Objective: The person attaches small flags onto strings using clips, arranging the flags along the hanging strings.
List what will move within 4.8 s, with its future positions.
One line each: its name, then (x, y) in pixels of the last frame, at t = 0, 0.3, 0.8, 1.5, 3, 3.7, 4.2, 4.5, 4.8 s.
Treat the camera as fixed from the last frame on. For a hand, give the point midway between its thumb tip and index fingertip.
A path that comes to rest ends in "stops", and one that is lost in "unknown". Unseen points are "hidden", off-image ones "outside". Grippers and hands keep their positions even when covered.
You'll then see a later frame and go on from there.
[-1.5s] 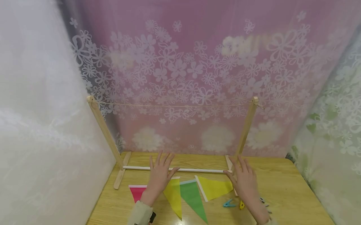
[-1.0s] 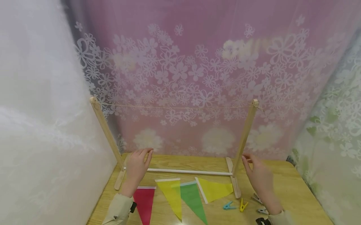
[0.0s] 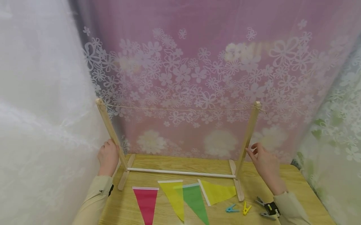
wooden rack with string: (181, 173) (181, 173) (181, 173) (181, 172) (190, 173) (193, 173) (196, 173) (198, 173) (200, 173)
pink triangular flag: (146, 201) (146, 201) (146, 201) (146, 201) (146, 201) (151, 203) (153, 203) (155, 203) (157, 204)
gray clip: (260, 202) (260, 202) (260, 202) (260, 202) (260, 202) (266, 204) (269, 207) (271, 208) (273, 210)
left hand: (118, 144) (117, 141) (117, 141) (118, 141) (128, 142) (132, 142) (136, 142) (138, 143) (141, 143)
right hand: (252, 150) (248, 151) (248, 150) (248, 149) (262, 150) (266, 150) (271, 151) (273, 150) (276, 152)

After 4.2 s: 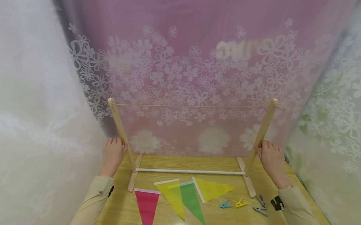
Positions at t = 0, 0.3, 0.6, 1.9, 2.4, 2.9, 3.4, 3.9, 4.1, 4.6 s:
wooden rack with string: (190, 171) (192, 171) (194, 171) (201, 172) (203, 172) stops
pink triangular flag: (147, 204) (149, 204) (151, 204) (156, 206) stops
yellow triangular flag: (172, 194) (174, 194) (176, 194) (181, 196) stops
green triangular flag: (190, 196) (190, 196) (192, 196) (198, 198) stops
left hand: (128, 143) (130, 143) (133, 144) (141, 145) (144, 145) (145, 145) (143, 146) (143, 151) (144, 156) (152, 172)
right hand: (262, 147) (263, 146) (266, 147) (275, 148) (278, 147) (279, 147) (281, 150) (270, 154) (264, 160) (246, 171)

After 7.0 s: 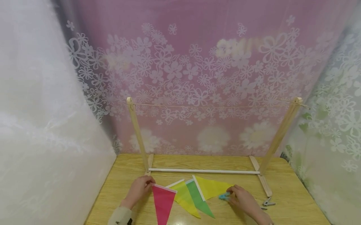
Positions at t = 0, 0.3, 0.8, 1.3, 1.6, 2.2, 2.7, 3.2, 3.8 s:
pink triangular flag: (164, 199) (164, 198) (165, 197) (169, 188) (169, 184) (168, 175) (167, 162) (162, 152) (159, 139)
blue clip: (224, 197) (224, 195) (223, 187) (221, 178) (218, 171) (214, 161) (207, 152) (197, 138) (189, 123)
left hand: (159, 184) (159, 181) (158, 180) (157, 172) (157, 170) (155, 161) (152, 150) (147, 139) (143, 125)
right hand: (231, 196) (231, 192) (228, 185) (227, 173) (227, 165) (222, 155) (214, 145) (205, 131) (198, 117)

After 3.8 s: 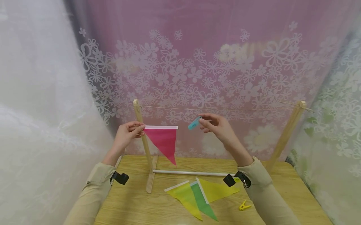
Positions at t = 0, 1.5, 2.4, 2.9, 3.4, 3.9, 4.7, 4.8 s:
pink triangular flag: (165, 139) (163, 127) (163, 125) stops
blue clip: (194, 124) (174, 97) (161, 102) (161, 105) (160, 107) stops
left hand: (149, 126) (146, 111) (147, 109) stops
right hand: (203, 118) (180, 89) (167, 94) (165, 96) (164, 99) stops

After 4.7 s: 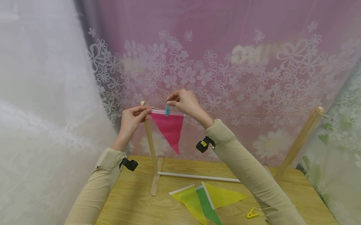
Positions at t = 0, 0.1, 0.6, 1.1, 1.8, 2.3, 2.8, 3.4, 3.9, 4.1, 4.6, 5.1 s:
left hand: (155, 108) (155, 108) (156, 109) (155, 111) (153, 113) (155, 120) (167, 134) (181, 155) (182, 170) (181, 177) (178, 186) (177, 191)
right hand: (171, 102) (171, 102) (170, 102) (170, 103) (173, 102) (184, 105) (210, 119) (239, 152) (250, 175) (250, 186) (252, 202) (257, 211)

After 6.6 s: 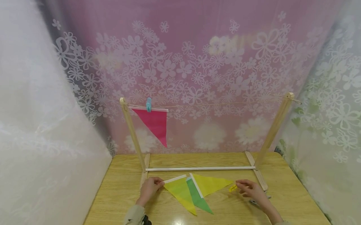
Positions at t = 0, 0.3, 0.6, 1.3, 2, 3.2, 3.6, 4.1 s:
yellow triangular flag: (181, 190) (182, 189) (183, 189) (185, 185) (182, 177) (185, 159) (189, 150) (191, 140)
yellow clip: (234, 188) (234, 186) (233, 186) (231, 181) (231, 172) (231, 147) (228, 138) (224, 126)
left hand: (168, 182) (170, 180) (171, 178) (175, 173) (172, 167) (174, 148) (176, 140) (178, 129)
right hand: (240, 181) (242, 180) (241, 180) (239, 175) (239, 166) (240, 140) (236, 131) (232, 118)

